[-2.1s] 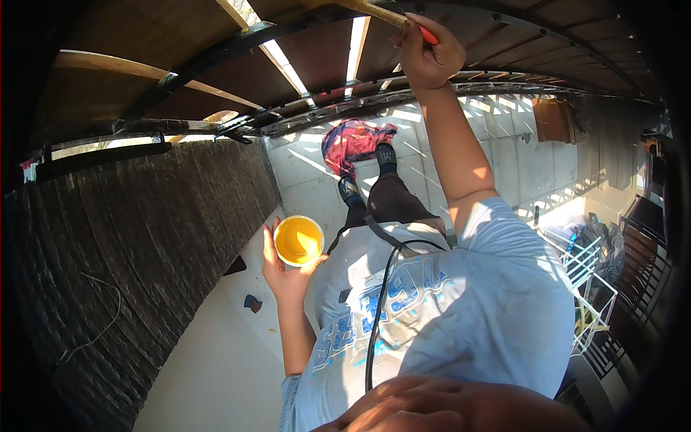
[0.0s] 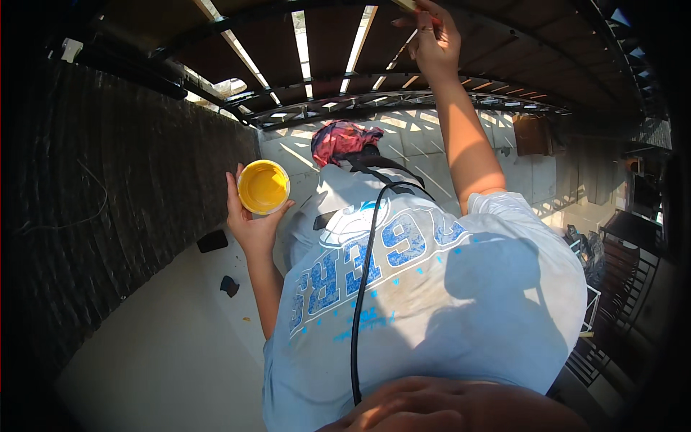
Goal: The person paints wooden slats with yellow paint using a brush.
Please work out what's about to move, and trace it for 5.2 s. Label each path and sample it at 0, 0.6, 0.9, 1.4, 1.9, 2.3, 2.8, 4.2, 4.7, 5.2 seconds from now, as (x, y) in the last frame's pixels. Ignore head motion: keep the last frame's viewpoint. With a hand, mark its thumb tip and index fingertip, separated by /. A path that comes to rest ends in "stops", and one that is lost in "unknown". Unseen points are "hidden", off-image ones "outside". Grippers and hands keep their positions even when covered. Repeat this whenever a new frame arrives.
cup of yellow paint: (263, 187) (260, 178) (261, 176) (263, 168) (265, 173) (266, 178) (268, 172) (268, 178) (271, 183) (271, 184)
wooden paintbrush with red tip: (408, 4) outside outside outside outside outside outside outside outside hidden
left hand: (292, 199)/(229, 171) (288, 190)/(226, 163) (289, 186)/(226, 162) (292, 181)/(229, 153) unknown
right hand: (423, 11)/(415, 0) outside outside outside outside outside outside outside outside outside

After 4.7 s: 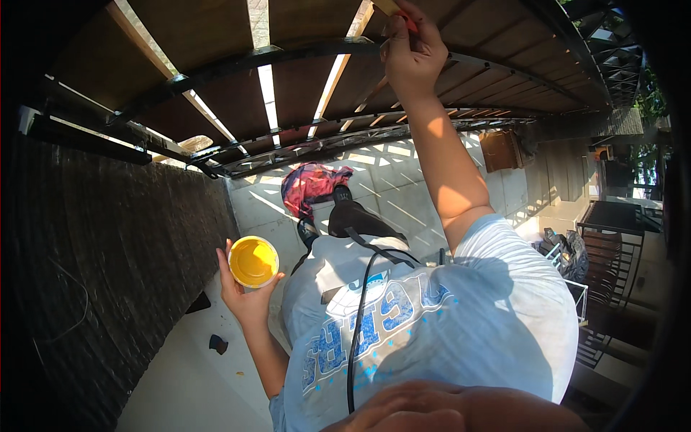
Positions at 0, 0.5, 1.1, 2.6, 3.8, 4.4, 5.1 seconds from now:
cup of yellow paint: (254, 261) (254, 263) (255, 264) (269, 251) (313, 233) (315, 226) (317, 235)
wooden paintbrush with red tip: (389, 8) hidden hidden (407, 12) outside outside outside
right hand: (391, 20)/(394, 4) outside (435, 13)/(436, 2) (415, 26)/(421, 7) outside (452, 23)/(458, 5) (391, 13)/outside

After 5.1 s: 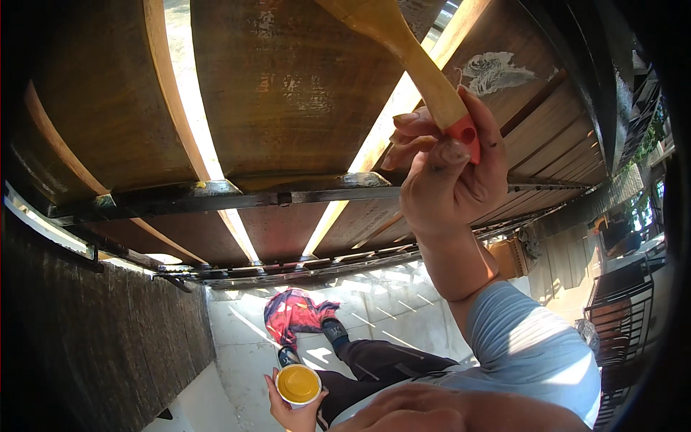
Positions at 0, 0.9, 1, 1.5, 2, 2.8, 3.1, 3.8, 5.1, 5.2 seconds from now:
wooden paintbrush with red tip: (402, 45) (504, 60) (468, 74) (389, 60) (439, 40) (439, 56) (435, 51) (523, 80) (489, 76) (501, 82)
left hand: (275, 373)/(273, 365) (326, 388)/(273, 369) (325, 389)/(272, 370) (316, 390)/(273, 373) (268, 369)/(273, 363) (301, 392)/(259, 372) (316, 396)/(262, 371) (319, 398)/(260, 372) stops
right hand: (446, 140)/(461, 81) (521, 203)/(517, 145) (503, 226)/(506, 162) (426, 163)/(455, 114) (466, 134)/(482, 81) (485, 153)/(504, 95) (470, 95)/(470, 42) (553, 163)/(551, 129) (528, 145)/(532, 122) (542, 161)/(545, 135)

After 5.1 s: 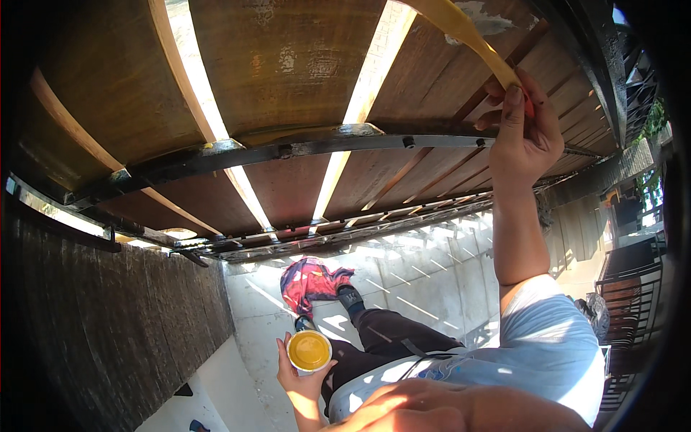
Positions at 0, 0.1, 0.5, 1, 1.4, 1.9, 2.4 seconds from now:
wooden paintbrush with red tip: (462, 28) (476, 33) (354, 34) (359, 32) (430, 49) (342, 69) (350, 60)
left hand: (335, 363)/(276, 339) (335, 363)/(276, 339) (333, 365)/(272, 344) (331, 366)/(271, 345) (332, 364)/(271, 342) (326, 368)/(268, 346) (326, 369)/(265, 349)
right hand: (509, 89)/(511, 68) (526, 104)/(527, 81) (447, 97)/(450, 55) (432, 89)/(434, 56) (489, 116)/(493, 94) (423, 120)/(424, 86) (419, 108)/(420, 79)

